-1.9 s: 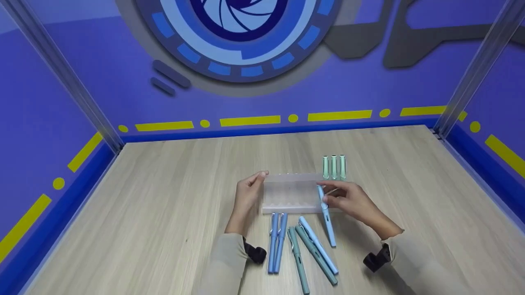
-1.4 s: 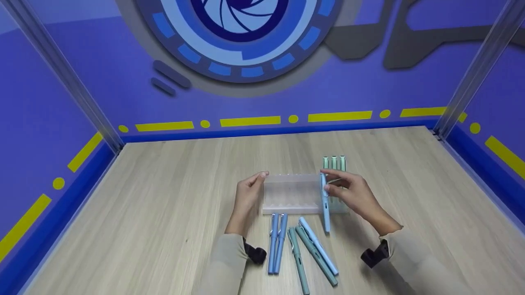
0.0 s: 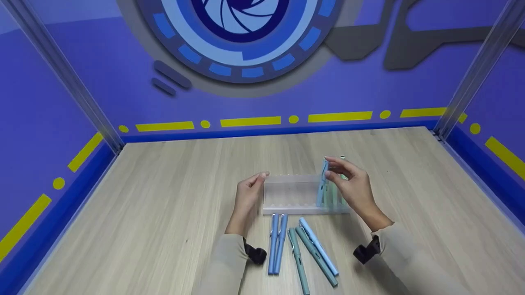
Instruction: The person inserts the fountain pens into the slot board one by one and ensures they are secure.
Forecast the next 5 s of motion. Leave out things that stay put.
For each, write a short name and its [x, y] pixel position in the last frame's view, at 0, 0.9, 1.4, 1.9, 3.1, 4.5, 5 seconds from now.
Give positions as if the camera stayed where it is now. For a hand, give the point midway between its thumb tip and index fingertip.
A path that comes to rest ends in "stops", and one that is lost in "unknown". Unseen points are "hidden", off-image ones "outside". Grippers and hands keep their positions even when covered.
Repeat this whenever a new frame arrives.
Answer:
right hand: [328, 169] [325, 172] [323, 171] [321, 169] [319, 166] [317, 174] [312, 198]

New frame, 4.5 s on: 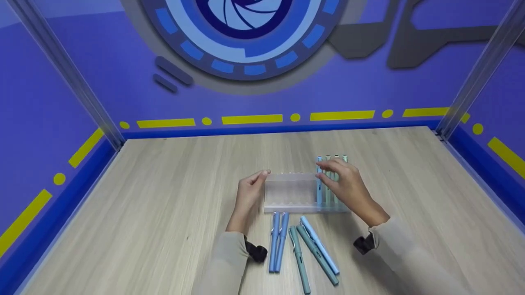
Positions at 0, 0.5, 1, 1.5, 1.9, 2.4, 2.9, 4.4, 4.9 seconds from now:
right hand: [319, 173] [314, 196] [312, 216] [309, 224] [307, 226] [307, 231] [307, 227] [311, 224] [310, 219]

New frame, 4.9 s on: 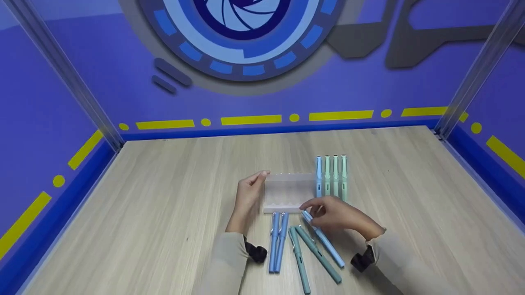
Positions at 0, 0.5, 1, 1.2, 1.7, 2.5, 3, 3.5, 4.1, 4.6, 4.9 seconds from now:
light blue fountain pen: [323, 238] [322, 232] [319, 221] [318, 216] [316, 202] [313, 187] [313, 181] stops
right hand: [309, 219] [309, 212] [310, 201] [311, 196] [313, 183] [315, 170] [318, 167] [317, 168] stops

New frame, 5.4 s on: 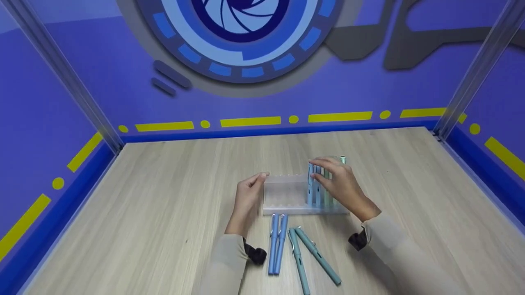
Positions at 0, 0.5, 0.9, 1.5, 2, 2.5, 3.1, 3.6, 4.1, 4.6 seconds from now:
right hand: [312, 171] [312, 169] [312, 168] [311, 166] [312, 165] [306, 180] [302, 214] [305, 228] [301, 232] [297, 235]

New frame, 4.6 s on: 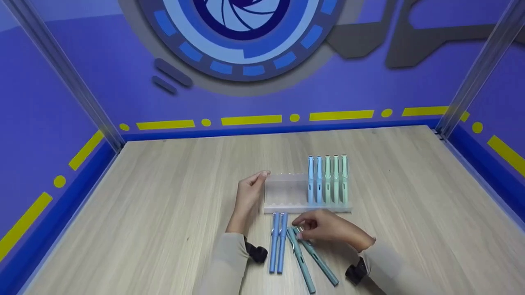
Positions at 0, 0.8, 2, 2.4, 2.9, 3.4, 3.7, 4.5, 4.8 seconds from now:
dark green fountain pen: [316, 256] [317, 253] [315, 238] [315, 231] [312, 224] [310, 210] [309, 202] [305, 185] [305, 181]
right hand: [298, 234] [299, 234] [300, 214] [301, 207] [302, 200] [302, 186] [303, 178] [306, 167] [307, 165]

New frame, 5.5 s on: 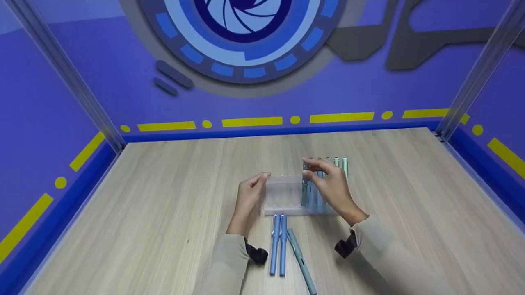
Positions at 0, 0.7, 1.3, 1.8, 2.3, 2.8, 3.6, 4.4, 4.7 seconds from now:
right hand: [306, 170] [304, 172] [304, 170] [305, 168] [303, 166] [303, 166] [298, 194] [292, 234] [288, 238]

